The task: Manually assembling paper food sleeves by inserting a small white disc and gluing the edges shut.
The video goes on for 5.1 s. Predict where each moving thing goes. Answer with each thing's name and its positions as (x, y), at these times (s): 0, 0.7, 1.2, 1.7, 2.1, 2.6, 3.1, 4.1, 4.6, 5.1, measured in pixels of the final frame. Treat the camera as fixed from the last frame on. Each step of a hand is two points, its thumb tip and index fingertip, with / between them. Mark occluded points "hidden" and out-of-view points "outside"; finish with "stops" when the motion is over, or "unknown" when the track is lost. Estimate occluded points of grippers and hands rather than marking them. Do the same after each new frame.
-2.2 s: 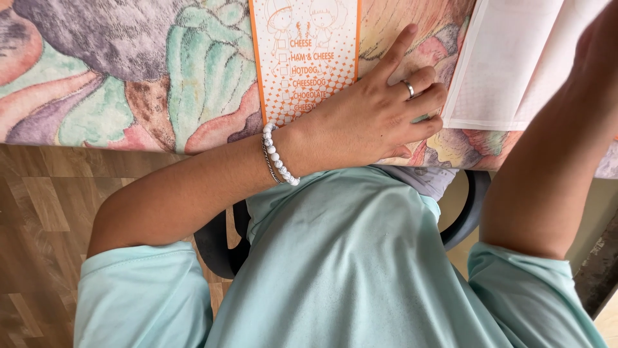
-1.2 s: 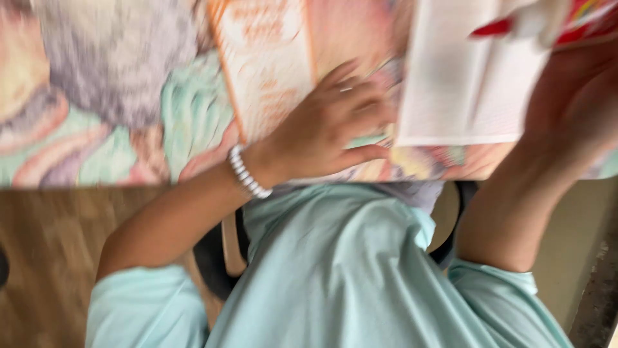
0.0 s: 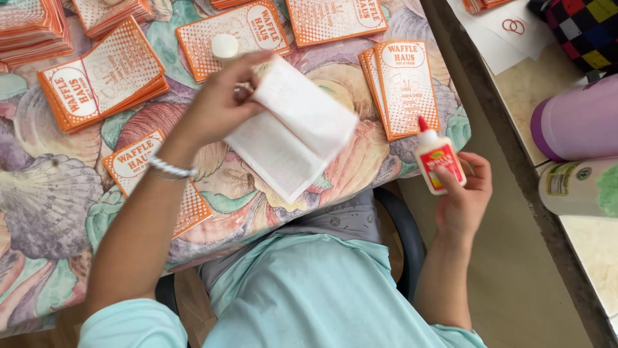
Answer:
white glue bottle with red tip: (437, 162) (347, 161) (332, 165) stops
orange and white paper waffle sleeve: (292, 128) (274, 229) (281, 236) (315, 211) (318, 214) (320, 219) (312, 220) (293, 222) (282, 246) (277, 234)
left hand: (263, 110)/(276, 60) (200, 205)/(173, 174) (188, 279)/(186, 249) (279, 219)/(280, 212) (288, 218)/(281, 195) (284, 213)/(283, 208) (276, 213)/(271, 209) (255, 223)/(257, 219) (214, 253)/(215, 248) (226, 246)/(225, 243)
right hand: (438, 168)/(459, 158) (374, 175)/(365, 134) (319, 214)/(329, 152) (335, 241)/(382, 160) (330, 202)/(378, 155) (345, 192)/(393, 156) (336, 192)/(377, 152) (295, 197)/(307, 199) (441, 255)/(424, 232) (295, 211)/(359, 133)

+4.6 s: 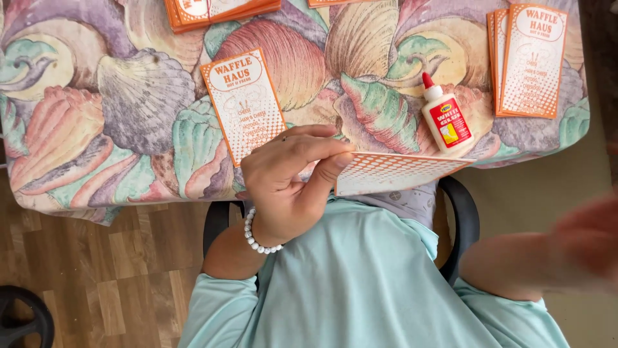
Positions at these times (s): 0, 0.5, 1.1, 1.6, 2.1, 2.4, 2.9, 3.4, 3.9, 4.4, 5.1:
white glue bottle with red tip: (445, 120) (445, 120) (445, 120) (445, 120) (445, 120) (445, 120) (445, 120) (445, 120) (445, 120) (443, 100) (450, 76)
orange and white paper waffle sleeve: (391, 172) (383, 162) (380, 135) (421, 157) (420, 151) (421, 154) (420, 160) (418, 158) (418, 160) (365, 120) (351, 139)
left hand: (343, 150)/(344, 146) (350, 150)/(348, 147) (307, 131)/(308, 124) (370, 125)/(372, 116) (362, 129)/(364, 118) (362, 133)/(365, 127) (364, 135)/(365, 126) (362, 137)/(362, 128) (367, 141)/(365, 134) (321, 107)/(320, 105) (328, 120)/(329, 116)
right hand: (606, 207)/(573, 186) (423, 135)/(541, 52) (418, 155)/(451, 103) (453, 159)/(490, 97) (472, 132)/(511, 106) (479, 128)/(522, 104) (481, 130)/(520, 104) (478, 128)/(514, 103) (483, 134)/(524, 105) (422, 117)/(456, 64) (337, 118)/(343, 118)

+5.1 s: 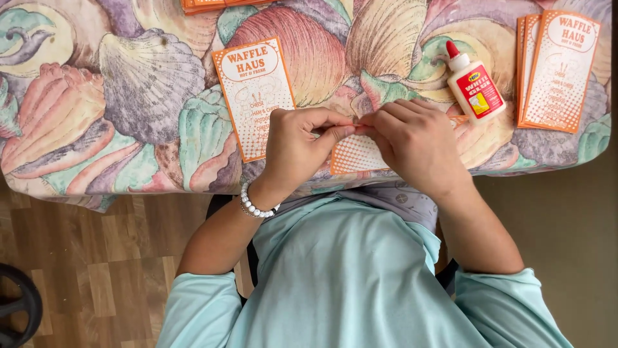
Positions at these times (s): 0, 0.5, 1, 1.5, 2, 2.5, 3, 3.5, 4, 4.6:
white glue bottle with red tip: (473, 87) (473, 87) (473, 87) (473, 87) (473, 87) (473, 87) (473, 87) (473, 87) (475, 84) (519, 86)
orange and white paper waffle sleeve: (372, 150) (386, 162) (399, 165) (403, 169) (407, 170) (456, 259) (588, 78) (556, 74) stops
orange and white paper waffle sleeve: (255, 95) (255, 95) (255, 95) (255, 95) (255, 95) (255, 95) (255, 95) (279, 83) (333, 67) (414, 63)
left hand: (350, 128)/(352, 125) (332, 136)/(328, 135) (338, 145)/(333, 139) (343, 144)/(340, 141) (345, 148)/(341, 146) (399, 170)/(398, 167) (318, 155)/(300, 116) (314, 134)/(309, 123) (368, 108)/(365, 98) (426, 115)/(407, 83)
right hand: (359, 127)/(365, 127) (556, 116)/(533, 116) (465, 139)/(516, 106) (480, 147)/(531, 108) (481, 146)/(525, 107) (471, 188)/(449, 153) outside (557, 79)/(594, 64) (462, 106)/(492, 79) (517, 98)/(484, 89)

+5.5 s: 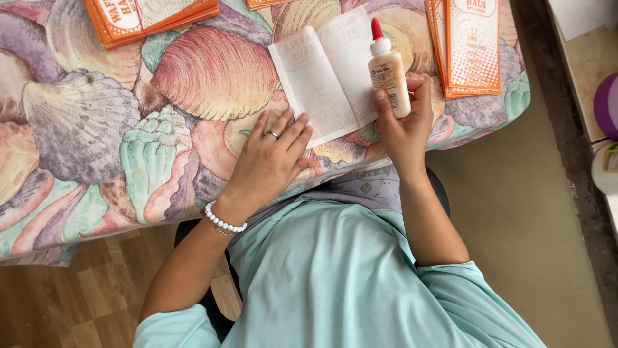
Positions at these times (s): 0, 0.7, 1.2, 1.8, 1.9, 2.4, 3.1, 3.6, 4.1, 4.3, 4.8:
white glue bottle with red tip: (388, 77) (473, 60) (367, 122) (348, 123) (350, 122) (356, 121) (420, 101) (443, 91) (459, 88) (448, 98) (345, 106)
left hand: (319, 164)/(312, 128) (305, 167)/(303, 143) (302, 176)/(304, 150) (304, 190)/(307, 150) (304, 191)/(307, 149) (304, 192)/(307, 151) (303, 191)/(305, 152) (300, 192)/(303, 153) (298, 191)/(295, 154) (300, 189)/(295, 153) (298, 174)/(298, 153)
right hand: (382, 87)/(401, 85) (473, 78)/(500, 60) (372, 123)/(398, 112) (351, 122)/(377, 115) (353, 122)/(379, 116) (362, 121)/(388, 106) (427, 97)/(458, 84) (461, 79)/(475, 72) (486, 77)/(495, 78) (483, 94)/(477, 98) (354, 105)/(380, 84)

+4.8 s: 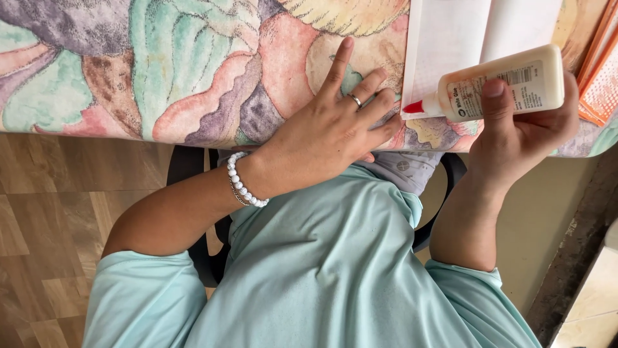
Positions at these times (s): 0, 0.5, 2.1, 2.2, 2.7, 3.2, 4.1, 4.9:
white glue bottle with red tip: (494, 85) (505, 49) hidden (534, 6) (502, 13) outside outside outside
orange and white paper waffle sleeve: (478, 34) (478, 34) (478, 34) (478, 34) (478, 34) (478, 34) (478, 34) (449, 35)
left hand: (376, 144)/(392, 118) (390, 137)/(388, 112) (380, 127)/(386, 105) (372, 122)/(384, 109) (372, 120)/(386, 103) (373, 119)/(382, 102) (378, 143)/(388, 110) outside
right hand: (496, 85)/(544, 73) (509, 53)/(577, 40) unknown

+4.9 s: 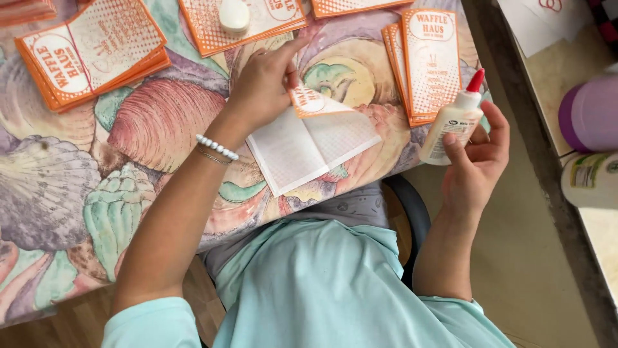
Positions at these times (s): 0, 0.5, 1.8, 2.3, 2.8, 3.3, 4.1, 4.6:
white glue bottle with red tip: (454, 128) (376, 125) (362, 134) stops
orange and white paper waffle sleeve: (311, 140) (252, 99) (314, 232) (332, 204) (339, 208) (333, 204) (357, 210) (345, 213)
left hand: (285, 90)/(310, 42) (198, 70)/(196, 59) (322, 256)/(303, 203) (299, 201)/(293, 195) (302, 207)/(303, 199) (294, 207)/(294, 204) (230, 209)/(258, 220) (309, 212)/(306, 209)
right hand: (448, 135)/(484, 106) (370, 130)/(387, 107) (316, 231)/(297, 194) (345, 199)/(398, 141) (358, 191)/(408, 135) (355, 188)/(405, 138) (381, 181)/(438, 132) (424, 200)/(420, 174)

